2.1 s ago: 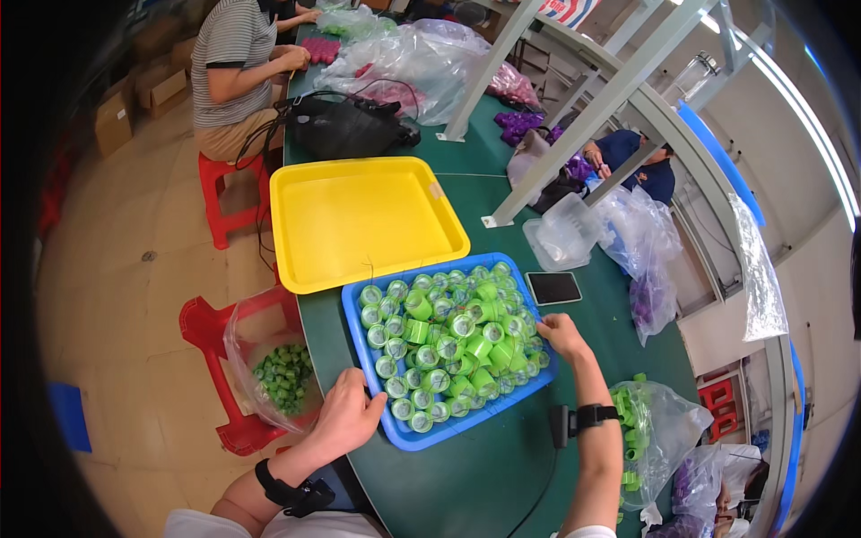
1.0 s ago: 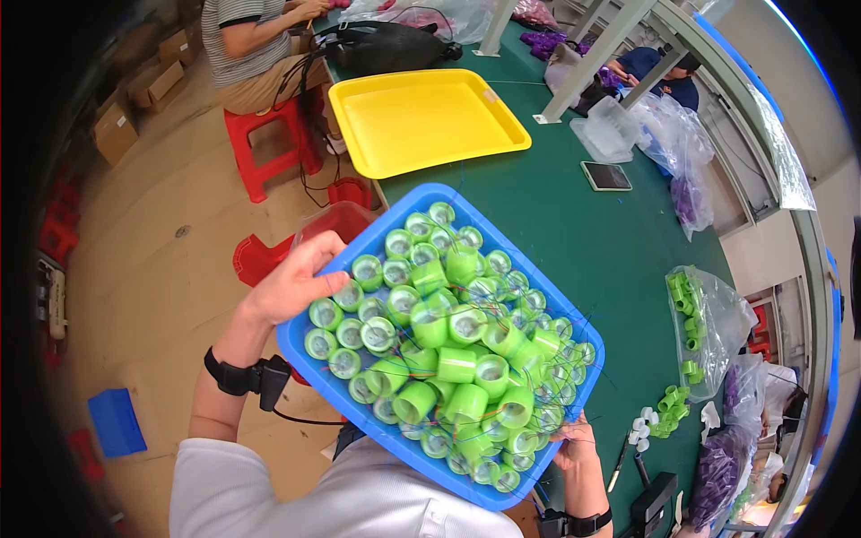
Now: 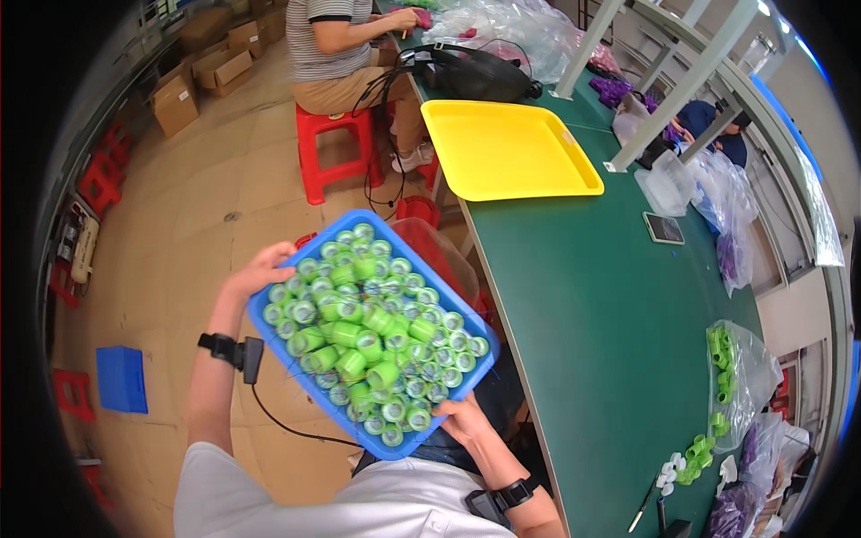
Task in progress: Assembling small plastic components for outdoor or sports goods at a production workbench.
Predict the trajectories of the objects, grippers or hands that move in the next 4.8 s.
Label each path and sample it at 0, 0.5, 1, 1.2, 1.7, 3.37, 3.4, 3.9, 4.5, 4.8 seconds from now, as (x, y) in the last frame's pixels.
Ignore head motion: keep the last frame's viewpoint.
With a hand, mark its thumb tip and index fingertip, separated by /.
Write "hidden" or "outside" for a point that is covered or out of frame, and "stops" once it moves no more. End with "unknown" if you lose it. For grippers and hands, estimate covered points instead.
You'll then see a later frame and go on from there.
blue plastic tray: (371, 334) (430, 332) (443, 336) (442, 337) (444, 341) (449, 349) (449, 348) (444, 346) stops
batch of green caps with white inserts: (369, 334) (432, 328) (444, 331) (443, 331) (445, 335) (445, 335) (446, 334) (440, 335) stops
open clear plastic collection bag: (433, 262) (433, 262) (391, 243) (389, 247) (386, 267) (415, 282) stops
single green cap: hidden (476, 432) (476, 432) (476, 432) (476, 432) (476, 432) (476, 432) (461, 412) (442, 388) hidden
left hand: (296, 272)/(300, 262) (334, 249)/(329, 242) (362, 272)/(360, 281) (360, 276)/(357, 286) (345, 297)/(340, 303) (410, 324)/(412, 303) (420, 347)/(423, 328) (459, 405)/(462, 390) (445, 371)/(427, 353) (412, 327)/(403, 299)
right hand: (434, 413)/(431, 368) (485, 401)/(490, 367) (485, 404)/(491, 384) (482, 405)/(491, 379) (483, 403)/(493, 375) (468, 385)/(477, 365) (468, 384)/(478, 365) (465, 376)/(472, 368) (462, 376)/(469, 361) (450, 358)/(455, 349)

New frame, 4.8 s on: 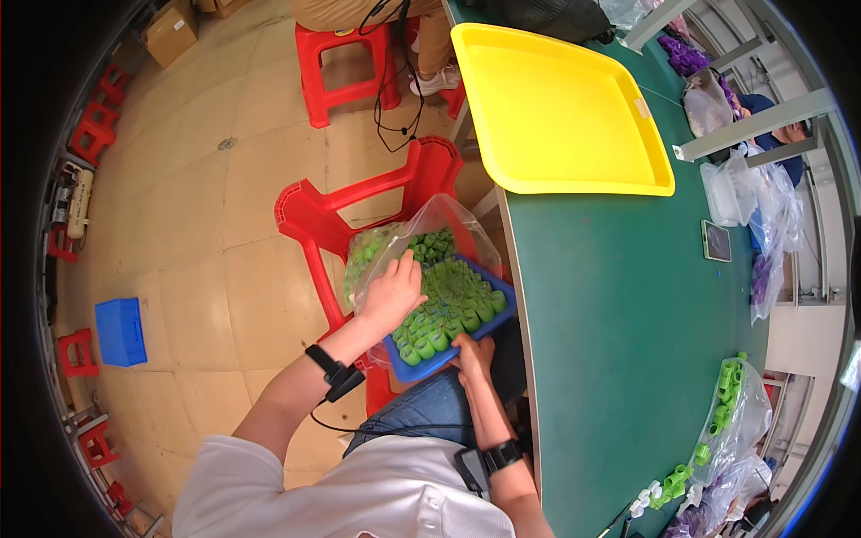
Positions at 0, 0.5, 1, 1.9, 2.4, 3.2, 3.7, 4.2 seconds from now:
blue plastic tray: (448, 319) (448, 300) (454, 280) (720, 437) (659, 447) (645, 384) (652, 367) (641, 272)
batch of green caps with white inserts: (444, 304) (413, 274) (422, 287) stops
open clear plastic collection bag: (422, 258) (417, 270) (418, 266) (436, 273) (410, 254) (402, 246) (464, 315) (464, 315)
left hand: (416, 301)/(408, 268) (355, 291)/(375, 258) (366, 277)/(368, 254) (448, 283)/(437, 265) (435, 278)/(434, 267) (405, 243)/(395, 245) unknown
right hand: (456, 338)/(462, 326) (453, 298)/(483, 294) (446, 290)/(486, 242) outside outside (660, 500)/(668, 484) (635, 446)/(647, 434) (593, 487)/(583, 475)

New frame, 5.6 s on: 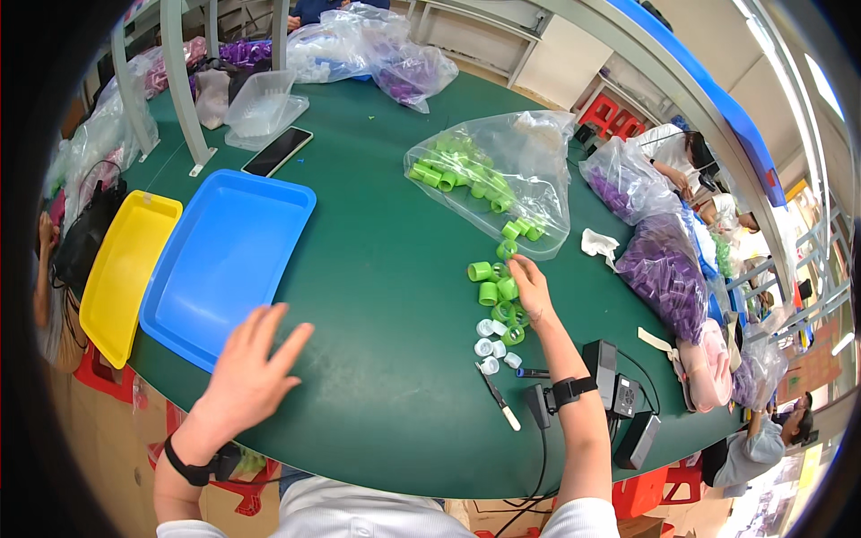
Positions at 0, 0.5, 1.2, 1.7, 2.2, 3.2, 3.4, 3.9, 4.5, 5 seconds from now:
large clear plastic bag with label: (500, 175) (500, 175) (498, 176) (511, 155) (529, 165) (583, 137) (577, 144) (588, 145) (614, 183) (639, 259)
batch of green caps with wires: (468, 179) (468, 179) (468, 179) (462, 176) (443, 199) (451, 230) (447, 227) (453, 224) (453, 241) (438, 231)
small cluster of green caps: (498, 293) (481, 295) stops
left hand: (289, 381)/(304, 330) (442, 292)/(447, 260) (397, 243)/(389, 213) (393, 247)/(385, 230) (411, 220)/(380, 186) (390, 200)/(391, 199) (370, 191)/(367, 191) (357, 164)/(357, 171) (454, 190)/(451, 189) (411, 283)/(410, 275)
right hand: (512, 262)/(511, 258) (484, 247)/(478, 242) (558, 128)/(579, 152) (543, 136)/(546, 119) (585, 179)/(561, 169) (659, 194)/(649, 186) (649, 248)/(643, 237) (664, 276)/(682, 262) (574, 176)/(576, 167) (637, 299)/(637, 288)

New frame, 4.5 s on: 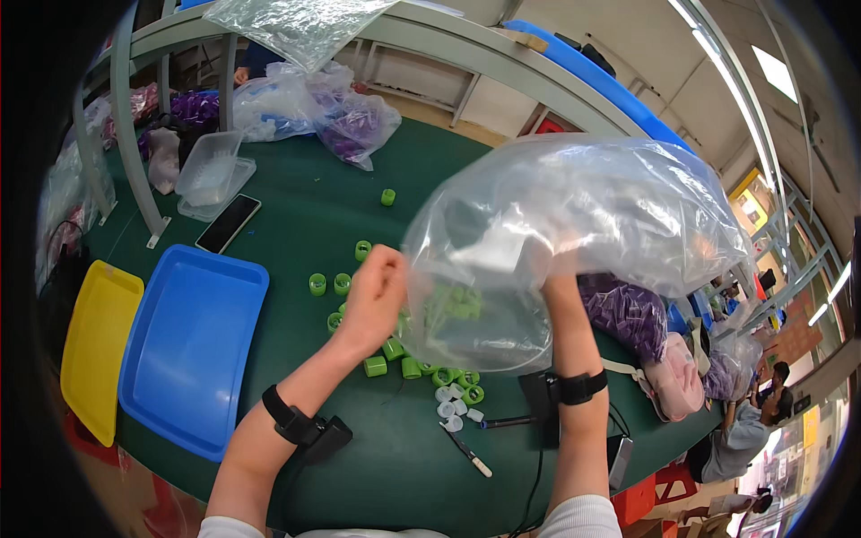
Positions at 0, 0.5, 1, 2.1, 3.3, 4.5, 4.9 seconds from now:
large clear plastic bag with label: (565, 242) (597, 299) (582, 284) stops
batch of green caps with wires: (410, 307) (395, 297) (395, 297) (395, 297) (386, 312) (377, 311) (377, 311)
small cluster of green caps: (444, 373) (444, 373) (444, 373) (444, 373) (434, 370) (430, 360) (421, 367)
left hand: (405, 270)/(402, 268) (373, 364)/(371, 355) (360, 428)/(360, 403) (310, 419)/(297, 392) (384, 399)/(378, 348) unknown
right hand: (525, 235)/(527, 223) (599, 336)/(598, 324) (631, 279)/(651, 255) (364, 216)/(362, 213) (428, 279)/(419, 269) (458, 395)/(456, 357) (446, 271)/(447, 247)

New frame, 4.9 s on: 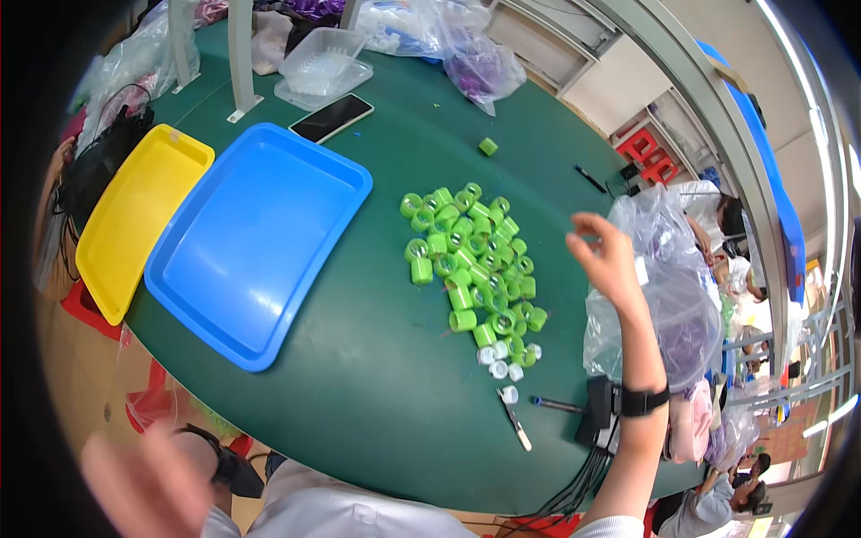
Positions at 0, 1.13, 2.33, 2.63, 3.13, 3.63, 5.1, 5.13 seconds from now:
green cap with wires: (488, 147) (457, 186) (452, 437) (454, 438) (457, 440) (459, 441) hidden hidden
small white plastic insert: (509, 394) (509, 394) (509, 394) (509, 394) (509, 394) (509, 394) (401, 376) (397, 377)
right hand: (563, 238)/(567, 216) (460, 196)/(447, 176) (455, 410)/(438, 410) (466, 424)/(455, 422) (456, 416)/(454, 409) (434, 417)/(444, 409) (448, 409)/(455, 409) (438, 409)/(444, 409)

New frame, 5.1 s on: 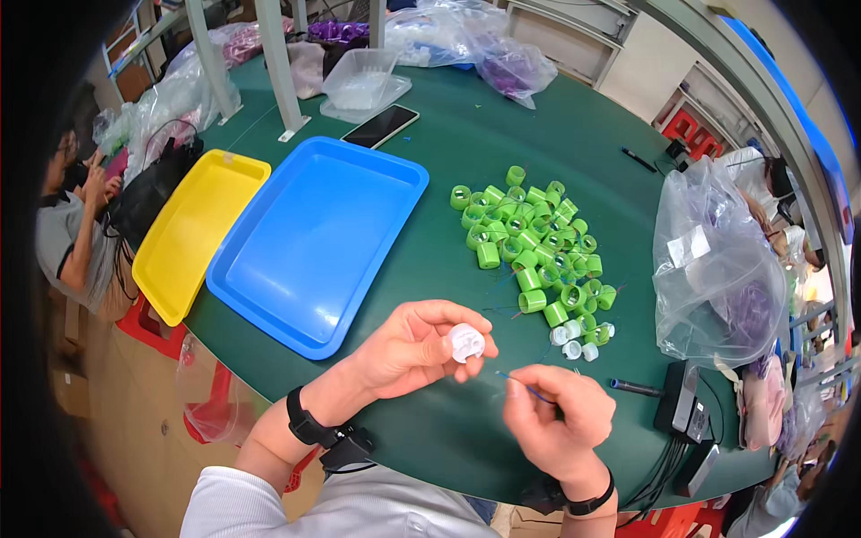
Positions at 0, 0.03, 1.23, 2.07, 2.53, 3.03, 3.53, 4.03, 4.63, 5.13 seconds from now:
left hand: (446, 345)/(484, 324) (435, 342)/(481, 326) (451, 366)/(482, 350) (457, 355)/(488, 347) (461, 358)/(487, 344) (457, 357)/(487, 345) (454, 354)/(490, 345) (456, 352)/(488, 345) (461, 358)/(492, 347) (462, 358)/(488, 342)
right hand: (517, 379)/(524, 374) (506, 378)/(512, 374) (487, 372)/(493, 362) (487, 358)/(496, 357) stops

